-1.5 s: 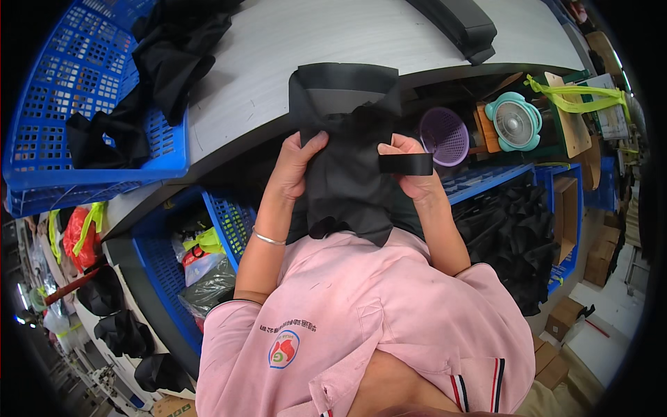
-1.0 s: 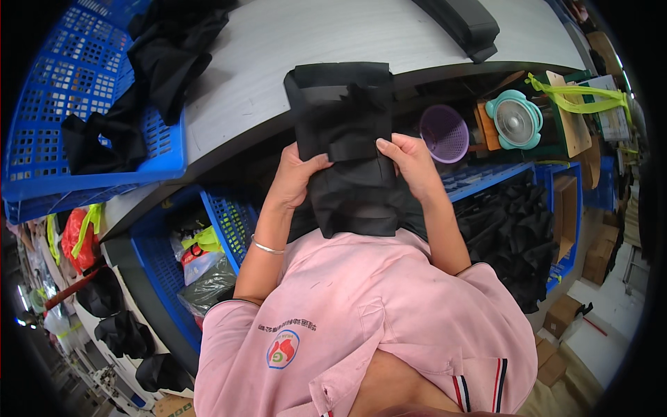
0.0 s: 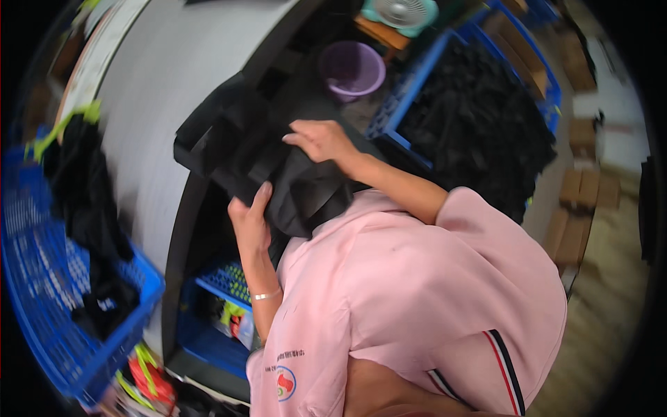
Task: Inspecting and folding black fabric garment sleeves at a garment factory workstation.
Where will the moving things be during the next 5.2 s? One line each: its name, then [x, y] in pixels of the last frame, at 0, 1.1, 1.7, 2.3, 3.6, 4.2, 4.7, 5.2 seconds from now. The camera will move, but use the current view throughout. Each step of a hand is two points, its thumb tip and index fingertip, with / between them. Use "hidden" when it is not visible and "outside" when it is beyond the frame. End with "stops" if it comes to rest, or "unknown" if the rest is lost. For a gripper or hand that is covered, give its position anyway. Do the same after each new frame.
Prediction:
black fabric sleeve with strap: [266, 158] [433, 132] [527, 199] [500, 193] [546, 193] [425, 111] [429, 120] [429, 128]
left hand: [268, 186]/[261, 172] [405, 144]/[393, 120] [343, 134]/[344, 130] [343, 130]/[341, 125] [374, 133]/[371, 129] [410, 94]/[403, 86] [404, 120]/[407, 107] [411, 131]/[414, 118]
right hand: [288, 138]/[304, 136] [468, 143]/[465, 143] [542, 206]/[544, 209] [474, 177]/[482, 175] [545, 206]/[550, 205] [453, 158]/[452, 144] [474, 113]/[480, 103] [456, 82]/[466, 74]

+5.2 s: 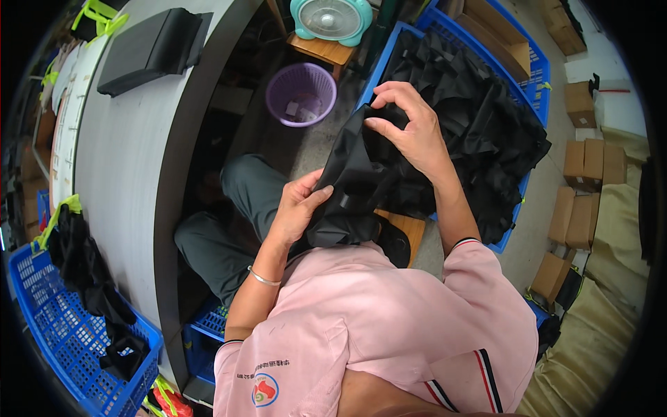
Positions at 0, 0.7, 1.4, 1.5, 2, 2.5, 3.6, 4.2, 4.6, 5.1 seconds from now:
black fabric sleeve with strap: [354, 179] [327, 168] [522, 198] [500, 192] [500, 192] hidden hidden hidden hidden hidden
black fabric sleeve with strap: hidden hidden hidden hidden hidden hidden [116, 266] [159, 225] [208, 201] [222, 219]
left hand: [332, 190]/[338, 170] [297, 158]/[307, 155] [358, 213]/[361, 204] [345, 208]/[349, 199] [309, 209]/[312, 201] [312, 199]/[315, 192] [130, 273]/[118, 270] [215, 262]/[196, 255] [167, 245]/[156, 237] [156, 228]/[167, 222]
right hand: [372, 122]/[384, 107] [401, 129]/[396, 115] [529, 207]/[524, 200] [512, 199]/[518, 202] [472, 194]/[492, 179] [460, 192]/[475, 184] [182, 266]/[167, 272] [143, 214]/[133, 190] [136, 172]/[138, 157] [146, 187]/[143, 168]

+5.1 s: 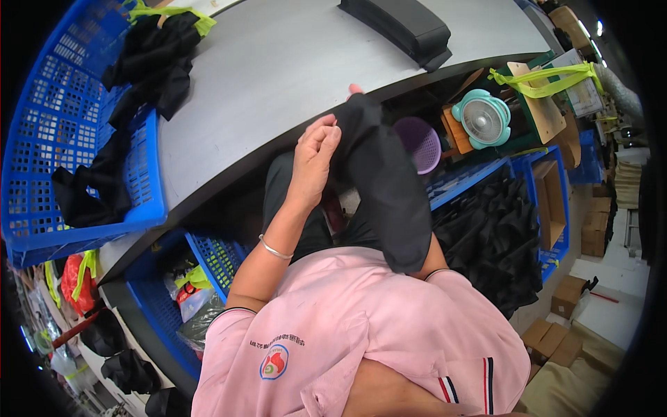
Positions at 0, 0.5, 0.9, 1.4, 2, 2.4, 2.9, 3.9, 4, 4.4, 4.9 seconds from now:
black fabric sleeve with strap: [388, 179] [379, 145] [372, 121] [299, 135] [333, 139] [325, 177] [331, 218] [332, 173] [337, 174] [294, 167] [267, 127]
left hand: [332, 129]/[339, 135] [365, 162]/[333, 125] [337, 155]/[351, 153] [277, 84]/[279, 93] [320, 131]/[318, 132] [284, 134]/[306, 135] [345, 200]/[356, 183] [329, 202]/[322, 171] [331, 194]/[344, 183] [265, 183]/[293, 162] [219, 165]/[239, 150]
right hand: [344, 94]/[342, 79] [333, 95]/[336, 67] [346, 86]/[345, 75] [303, 181]/[302, 170] [365, 125]/[367, 105] [353, 133]/[338, 131] [287, 215]/[282, 207] [363, 96]/[351, 104] [377, 88]/[362, 91] [337, 156]/[338, 119] [340, 142]/[357, 137]

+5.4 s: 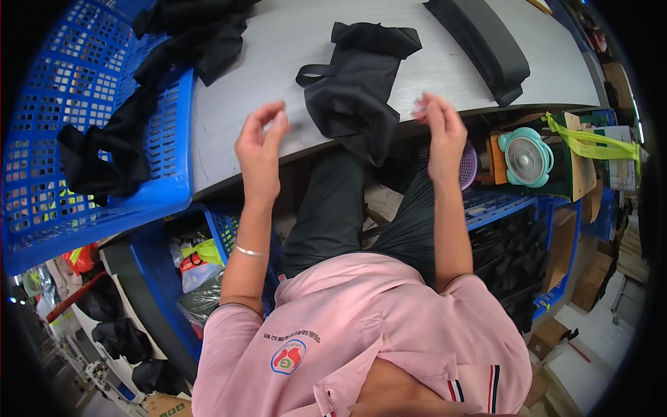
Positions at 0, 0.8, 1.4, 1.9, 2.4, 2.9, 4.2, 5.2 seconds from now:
black fabric sleeve with strap: [356, 85] [366, 75] [357, 70] [358, 65] [357, 66] [349, 61] [349, 61] [388, 65]
black foam pad insert: [486, 42] [486, 42] [486, 42] [486, 42] [486, 42] [482, 34] [402, 178] [395, 151]
left hand: [280, 115]/[283, 103] [350, 102]/[342, 88] [324, 88]/[312, 80] [314, 94]/[316, 70] [358, 62]/[355, 59] [371, 81]/[356, 49] [417, 196]/[425, 185] [377, 140]/[405, 130]
right hand: [428, 106]/[424, 95] [411, 97]/[400, 85] [420, 85]/[426, 86] [412, 106]/[426, 91] [352, 138]/[348, 130] [491, 61]/[497, 56] [424, 228]/[448, 207] [405, 164]/[413, 146]

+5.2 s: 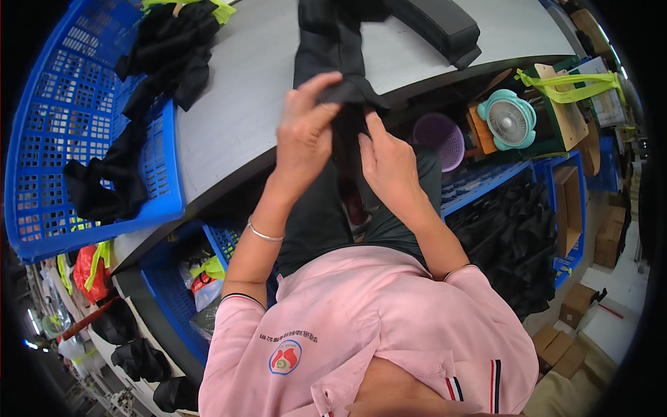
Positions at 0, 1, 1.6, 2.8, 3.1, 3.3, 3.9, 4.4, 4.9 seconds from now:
black fabric sleeve with strap: [331, 57] [385, 107] [374, 108] [338, 89] [339, 83] [328, 101] [314, 147] [348, 177] [345, 189]
left hand: [326, 121]/[347, 105] [356, 173]/[365, 133] [358, 177]/[352, 139] [340, 168]/[344, 158] [332, 164]/[325, 154] [303, 155]/[285, 132] [299, 157]/[310, 153] [312, 173]/[327, 164] [311, 178]/[327, 169]
right hand: [364, 140]/[368, 122] [405, 127]/[389, 111] [384, 125]/[368, 113] [319, 147]/[314, 131] [319, 148]/[317, 137] [314, 165]/[313, 150] [326, 228]/[322, 222] [370, 167]/[377, 177] [379, 167]/[372, 171]

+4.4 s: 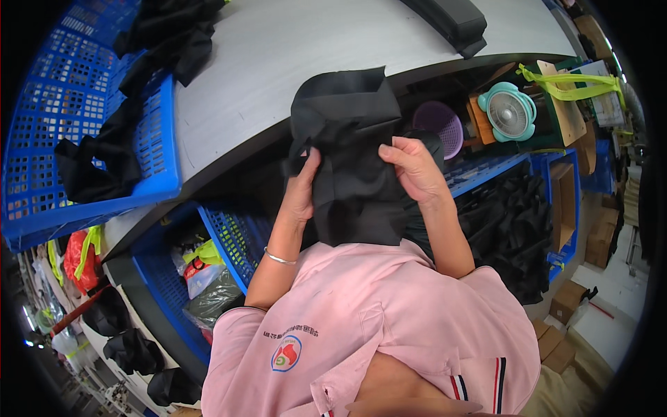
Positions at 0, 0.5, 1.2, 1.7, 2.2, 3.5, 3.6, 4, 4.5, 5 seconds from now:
black fabric sleeve with strap: [352, 156] [349, 169] [354, 168] [372, 171] [468, 211] hidden hidden hidden hidden hidden
black fabric sleeve: [173, 60] [173, 60] [173, 60] [173, 60] hidden [183, 55] [214, 65] [324, 79] [376, 93] [421, 140]
left hand: [316, 150]/[330, 143] [315, 156]/[331, 147] [358, 167]/[350, 150] [350, 164]/[349, 150] [396, 187]/[389, 159] [197, 71]/[192, 67] [212, 77]/[210, 74] [280, 112]/[271, 105] [413, 168]/[422, 158] [430, 224]/[437, 218]
right hand: [378, 145]/[384, 156] [386, 146]/[378, 150] [379, 176]/[379, 162] [399, 180]/[398, 187] [481, 223]/[481, 222] [390, 152]/[391, 131] [374, 144]/[375, 122] [357, 104]/[351, 102] [365, 167]/[364, 151] [368, 67]/[370, 59]

